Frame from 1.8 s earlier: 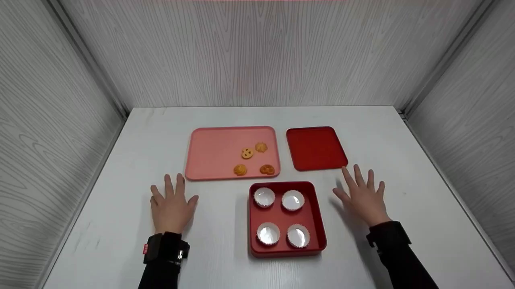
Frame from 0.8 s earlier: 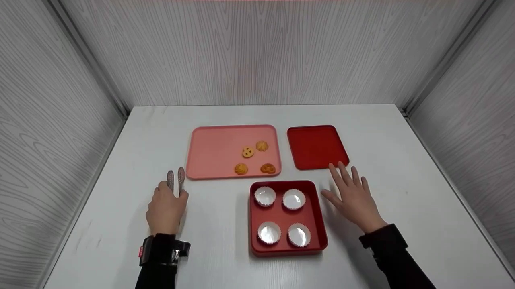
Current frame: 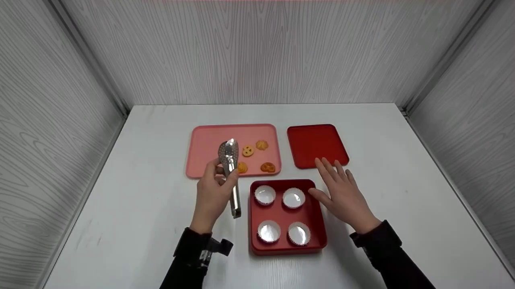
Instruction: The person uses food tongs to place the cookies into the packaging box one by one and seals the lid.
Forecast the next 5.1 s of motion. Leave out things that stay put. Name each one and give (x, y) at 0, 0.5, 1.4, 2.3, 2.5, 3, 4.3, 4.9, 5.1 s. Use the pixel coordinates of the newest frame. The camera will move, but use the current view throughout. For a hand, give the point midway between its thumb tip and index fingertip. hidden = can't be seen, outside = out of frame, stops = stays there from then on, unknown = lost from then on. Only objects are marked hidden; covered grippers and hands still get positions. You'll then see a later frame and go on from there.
metal food tongs: (232, 175) (261, 178) (273, 179) (281, 182) (289, 179) (296, 170) (291, 166) stops
left hand: (229, 161) (259, 167) (269, 172) (271, 177) (255, 178) (248, 192) stops
right hand: (310, 172) (294, 177) (275, 193) (281, 190) (288, 185) (294, 170) (285, 166) stops

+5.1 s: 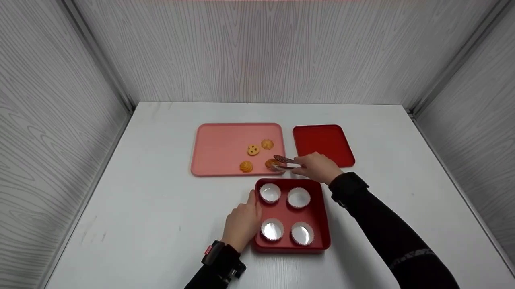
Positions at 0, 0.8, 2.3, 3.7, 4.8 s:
metal food tongs: (296, 165) (293, 166) (314, 173) (318, 198) (317, 194)
brown pretzel-shaped cookie: (272, 164) (272, 162) (293, 164) (296, 194) (292, 204)
right hand: (289, 166) (285, 164) (314, 172) (315, 198) (315, 194)

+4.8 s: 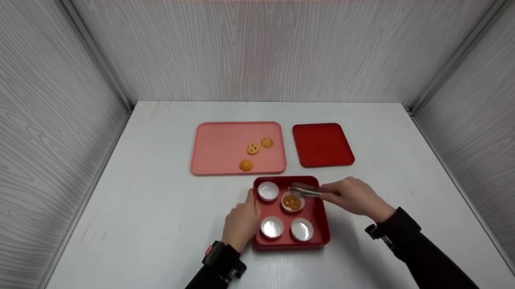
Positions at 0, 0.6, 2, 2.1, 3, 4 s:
metal food tongs: (317, 192) (313, 181) (290, 152) (288, 151) (283, 145) (286, 147)
right hand: (315, 192) (313, 181) (285, 154) (283, 153) (276, 144) (279, 146)

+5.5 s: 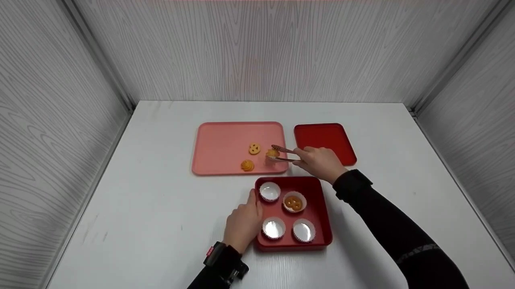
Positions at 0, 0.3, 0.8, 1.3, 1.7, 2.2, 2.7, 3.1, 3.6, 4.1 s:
metal food tongs: (293, 157) (294, 160) (297, 174) (294, 188) stops
golden swirl cookie: (272, 153) (273, 156) (275, 170) (272, 186) (271, 189) stops
right hand: (291, 157) (293, 160) (299, 174) (296, 187) stops

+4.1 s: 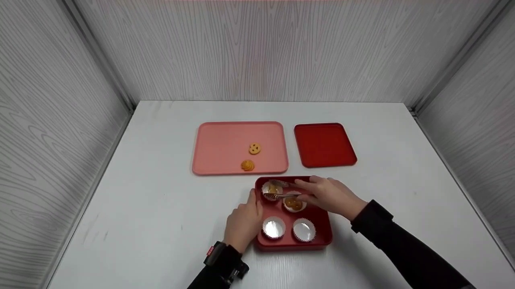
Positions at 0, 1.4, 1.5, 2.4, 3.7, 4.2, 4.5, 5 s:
right hand: (293, 189) (293, 190) (294, 190) (295, 187) (300, 187) (300, 186) (305, 186) (302, 191)

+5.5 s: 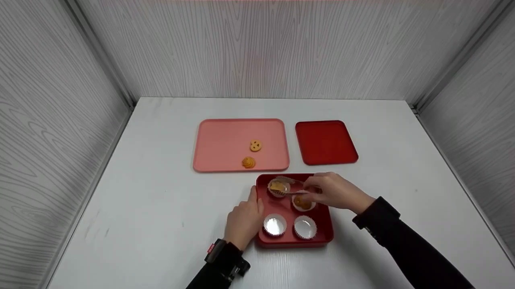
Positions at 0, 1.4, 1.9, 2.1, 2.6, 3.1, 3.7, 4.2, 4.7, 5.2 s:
metal food tongs: (301, 188) (278, 163) (275, 162) (273, 162) (273, 162) (269, 161) (268, 161) (268, 160) (273, 160) (288, 159)
golden-orange swirl cookie: (249, 162) (249, 162) (249, 162) (249, 162) (249, 162) (249, 162) (249, 161) (248, 160) (254, 158) (268, 155)
right hand: (300, 191) (276, 162) (271, 161) (270, 161) (269, 162) (264, 161) (261, 160) (264, 161) (269, 160) (284, 158)

